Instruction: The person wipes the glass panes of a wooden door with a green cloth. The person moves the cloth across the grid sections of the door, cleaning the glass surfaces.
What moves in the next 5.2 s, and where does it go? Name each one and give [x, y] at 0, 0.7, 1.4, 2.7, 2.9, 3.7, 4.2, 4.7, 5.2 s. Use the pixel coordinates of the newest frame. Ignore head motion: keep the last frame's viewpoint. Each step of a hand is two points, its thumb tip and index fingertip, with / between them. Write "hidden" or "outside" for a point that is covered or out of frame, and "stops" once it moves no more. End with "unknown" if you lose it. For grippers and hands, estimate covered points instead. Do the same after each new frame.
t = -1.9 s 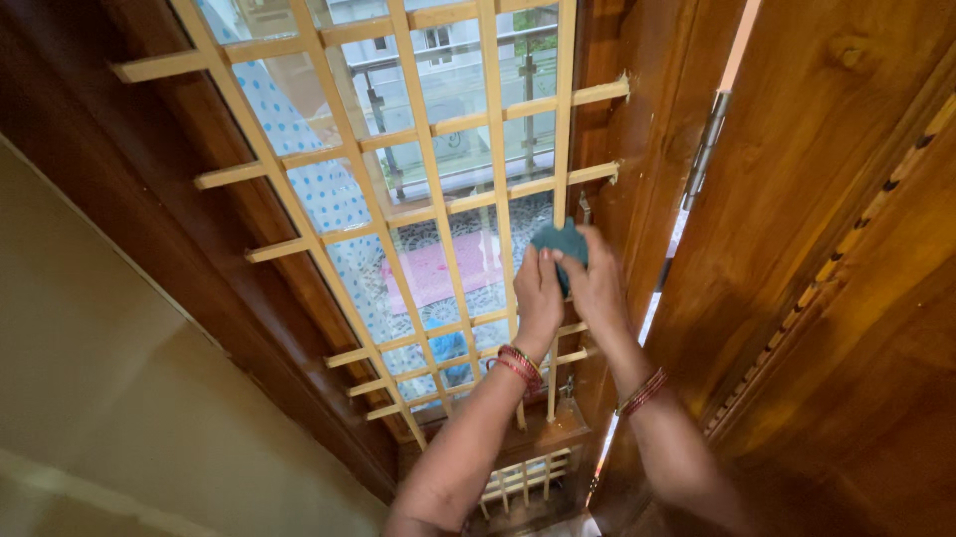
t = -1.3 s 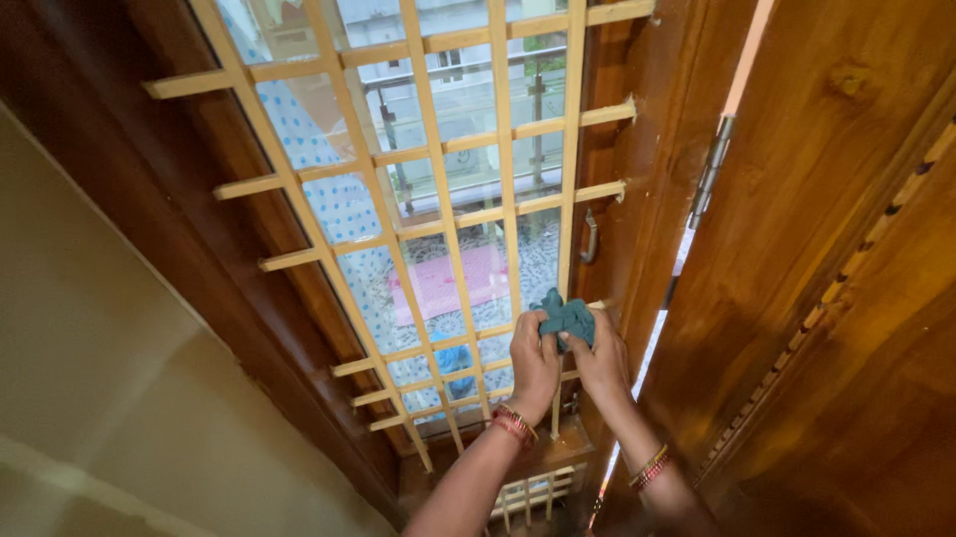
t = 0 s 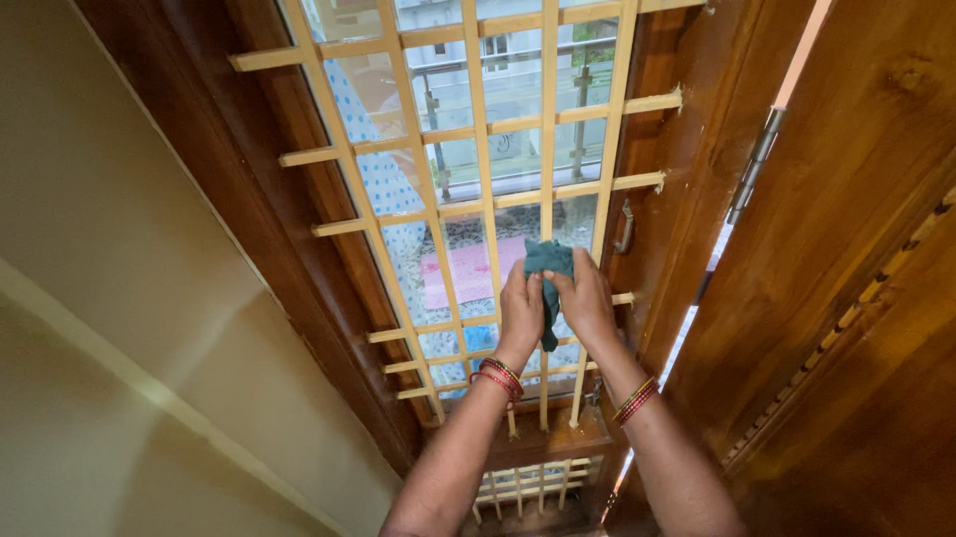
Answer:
green cloth: [548, 267] [548, 319] [495, 256] [502, 303] [496, 325] [431, 236] [437, 245] [447, 285] [451, 303]
left hand: [534, 272]/[540, 261] [527, 330]/[526, 313] [485, 267]/[484, 252] [488, 317]/[487, 299] [483, 331]/[481, 318] [437, 255]/[418, 240] [442, 264]/[424, 247] [452, 302]/[446, 298] [455, 323]/[448, 316]
right hand: [551, 269]/[562, 260] [547, 324]/[561, 311] [502, 259]/[506, 249] [508, 320]/[524, 308] [504, 341]/[517, 303] [450, 257]/[459, 227] [448, 252]/[456, 219] [455, 290]/[463, 266] [464, 309]/[472, 293]

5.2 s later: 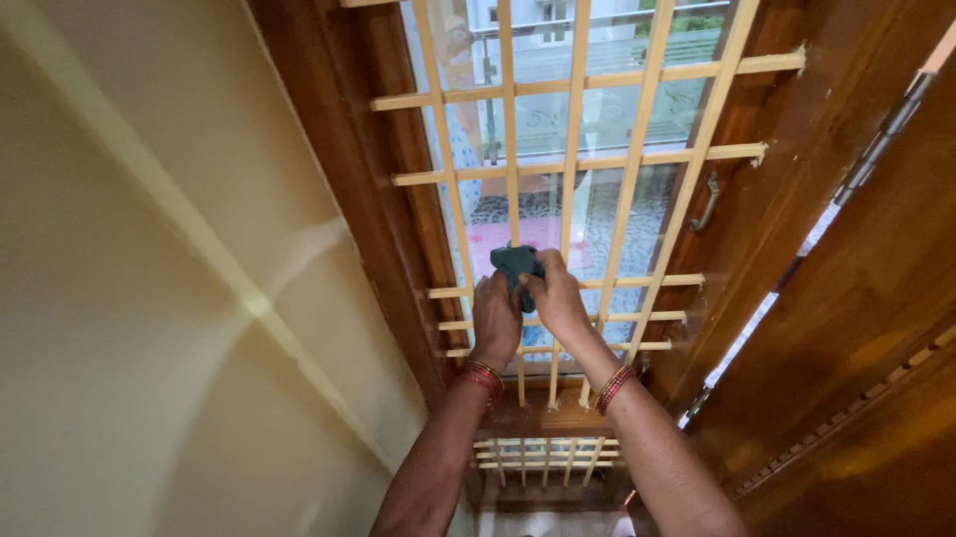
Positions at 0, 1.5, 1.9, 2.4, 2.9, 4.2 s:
green cloth: [515, 267] [440, 225] [448, 266] [425, 333] [472, 295] [446, 280]
left hand: [517, 288]/[511, 279] [449, 243]/[442, 223] [462, 282]/[452, 259] [441, 353]/[427, 325] [458, 308]/[455, 291] [458, 283]/[439, 263]
right hand: [528, 274]/[538, 259] [456, 236]/[456, 216] [466, 278]/[465, 260] [450, 355]/[458, 338] [497, 310]/[519, 285] [504, 301]/[522, 282]

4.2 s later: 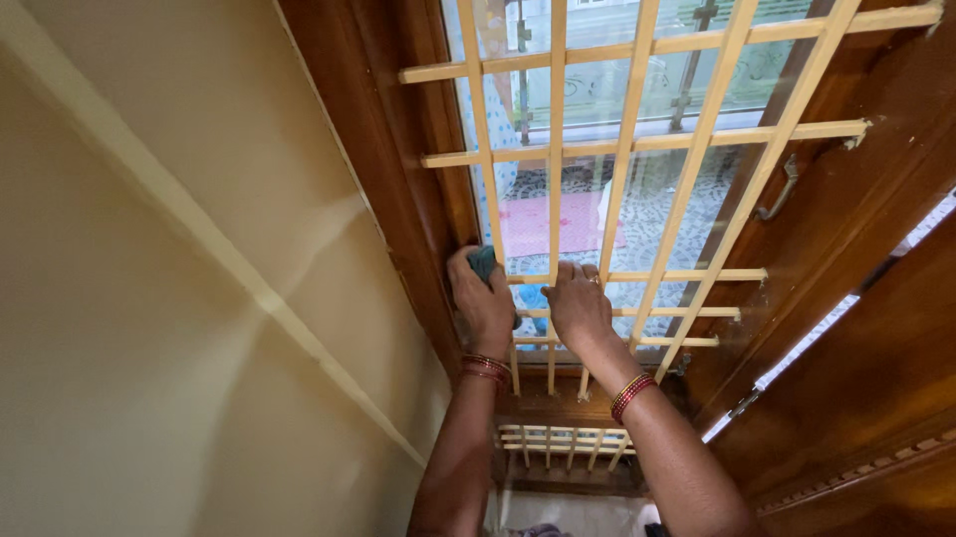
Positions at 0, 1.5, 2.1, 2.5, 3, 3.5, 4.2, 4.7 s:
green cloth: [484, 267] [526, 300] [532, 287] [539, 280] [537, 285] [553, 334] [570, 274] [571, 275]
left hand: [496, 270]/[477, 249] [516, 328]/[518, 307] [528, 313]/[526, 287] [534, 291]/[532, 286] [533, 308]/[527, 268] [548, 310]/[550, 301] [556, 288]/[542, 237] [560, 284]/[549, 239]
right hand: [543, 290]/[562, 270] [560, 292]/[562, 271] [562, 291]/[563, 277] [562, 292]/[564, 278] [568, 296]/[564, 270] [563, 318]/[567, 290] [579, 289]/[583, 268] [566, 299]/[571, 266]

